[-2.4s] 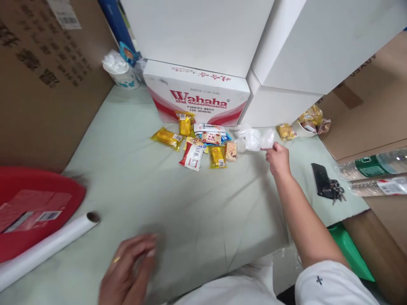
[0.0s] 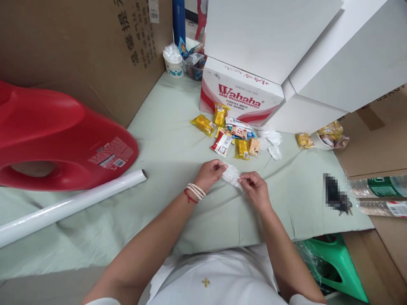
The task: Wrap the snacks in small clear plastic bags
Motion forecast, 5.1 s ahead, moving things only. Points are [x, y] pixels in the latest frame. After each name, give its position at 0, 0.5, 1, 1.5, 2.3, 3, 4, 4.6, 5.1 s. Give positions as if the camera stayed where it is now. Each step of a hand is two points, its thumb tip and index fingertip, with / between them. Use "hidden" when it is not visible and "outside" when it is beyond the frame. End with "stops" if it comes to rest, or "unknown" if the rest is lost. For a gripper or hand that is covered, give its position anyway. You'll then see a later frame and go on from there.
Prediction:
clear plastic bag: [231, 175] [232, 178] [239, 184] [253, 176] [239, 179] [245, 180] [247, 177] [252, 177] [245, 175]
left hand: [230, 165]/[222, 171] [238, 179]/[233, 168] [239, 178]/[231, 175] [230, 180]/[230, 169] [235, 170]/[229, 175] [244, 182]/[233, 182] [230, 172]/[233, 176] [241, 180]/[236, 183] [241, 178]/[233, 179]
right hand: [239, 179]/[239, 180] [240, 181]/[241, 184] [245, 179]/[245, 179] [274, 169]/[275, 168] [255, 169]/[257, 171] [269, 165]/[269, 169] [260, 178]/[262, 182] [270, 173]/[270, 174] [252, 178]/[252, 182]

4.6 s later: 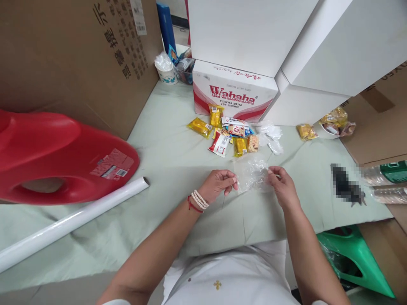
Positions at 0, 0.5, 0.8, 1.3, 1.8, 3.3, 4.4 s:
clear plastic bag: [252, 175] [244, 173] [242, 179] [242, 185] [261, 184] [258, 197] [249, 175]
left hand: [240, 179]/[236, 182] [239, 177]/[233, 179] [244, 182]/[239, 185] [238, 173]/[238, 175] [240, 175]/[239, 182] [248, 197]/[237, 194] [225, 164]/[217, 170]
right hand: [270, 170]/[272, 169] [252, 176]/[253, 180] [243, 182]/[244, 183] [256, 185]/[254, 186] [280, 197]/[276, 194] [255, 186]/[249, 188] [268, 204]/[264, 200]

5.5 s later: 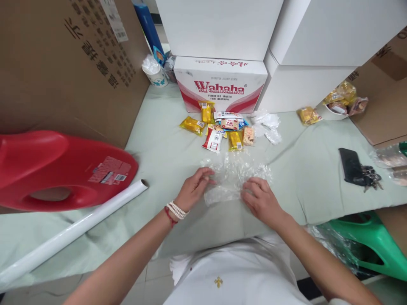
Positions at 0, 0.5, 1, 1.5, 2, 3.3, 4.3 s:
clear plastic bag: [234, 178] [233, 193] [229, 198] [230, 205] [230, 200] [228, 187] [239, 187]
yellow snack packet: [235, 141] [235, 141] [233, 139] [230, 188] [233, 190] [235, 189] [232, 184]
left hand: [207, 180]/[214, 171] [214, 213]/[221, 191] [217, 208]/[207, 210] [208, 212]/[208, 200] [189, 243]/[211, 225] [227, 196]/[232, 188] [221, 185]/[226, 188]
right hand: [245, 197]/[241, 200] [244, 199]/[237, 186] [230, 142]/[240, 136] [241, 191]/[227, 183] [266, 232]/[259, 223] [245, 170]/[240, 172] [233, 199]/[228, 203]

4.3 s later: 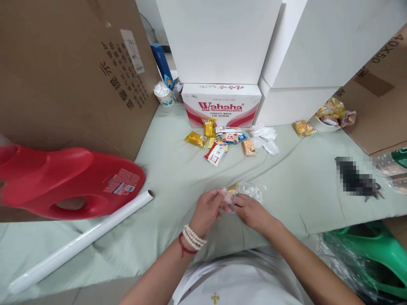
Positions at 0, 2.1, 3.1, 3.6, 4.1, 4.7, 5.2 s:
clear plastic bag: [238, 196] [285, 130] stops
clear plastic bag: [271, 147] [272, 148] [233, 190] [234, 198] [231, 192] [233, 196] [234, 190]
yellow snack packet: [233, 193] [285, 130] stops
left hand: [222, 194]/[227, 197] [185, 229]/[188, 229] [219, 183]/[215, 190] [236, 200]/[236, 202] [217, 196]/[214, 198] [224, 200]/[222, 201] [233, 196]/[231, 198]
right hand: [234, 208]/[229, 213] [278, 151]/[277, 148] [245, 196]/[250, 198] [243, 198]/[243, 198] [247, 197]/[249, 202] [233, 193]/[233, 197] [240, 197]/[238, 199]

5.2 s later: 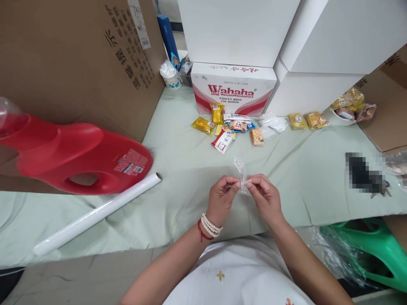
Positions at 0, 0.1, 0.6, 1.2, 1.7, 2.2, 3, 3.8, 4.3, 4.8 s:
clear plastic bag: [242, 177] [246, 178] [245, 187] [251, 182] [245, 172] [256, 174] [234, 163] [247, 170] [234, 169] [230, 169]
left hand: [241, 183]/[239, 185] [238, 181]/[235, 184] [247, 168]/[241, 177] [239, 183]/[233, 186] [224, 168]/[229, 180] [236, 176]/[234, 182] [215, 168]/[216, 175] [220, 172]/[223, 179] [218, 166]/[225, 174] [214, 168]/[220, 178]
right hand: [248, 184]/[246, 185] [253, 181]/[251, 184] [251, 192]/[248, 194] [266, 169]/[263, 172] [260, 174]/[259, 175] [279, 158]/[279, 158] [261, 174]/[262, 178] [253, 177]/[256, 181] [236, 181]/[237, 185] [247, 165]/[253, 168]

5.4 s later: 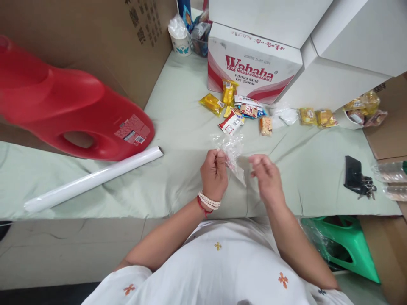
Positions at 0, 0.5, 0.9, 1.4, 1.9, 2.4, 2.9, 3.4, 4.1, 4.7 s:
clear plastic bag: [230, 155] [229, 159] [230, 160] [226, 170] [228, 170] [232, 171] [236, 166] [239, 173] [242, 172] [243, 175]
small orange cracker packet: [266, 125] [266, 125] [266, 125] [266, 125] [266, 125] [266, 125] [266, 125] [266, 125] [266, 125] [272, 131]
left hand: [222, 151]/[226, 160] [208, 146]/[212, 157] [220, 158]/[223, 165] [208, 160]/[210, 166] [214, 158]/[215, 167] [203, 158]/[210, 166] [207, 169]/[208, 156] [220, 190]/[219, 159] [222, 190]/[217, 157] [224, 192]/[214, 155]
right hand: [250, 158]/[249, 160] [250, 167]/[250, 172] [234, 168]/[233, 173] [251, 166]/[248, 171] [255, 166]/[252, 173] [263, 163]/[266, 168] [270, 168]/[268, 177] [287, 174]/[282, 175] [277, 150]/[277, 145] [275, 142]/[285, 117]

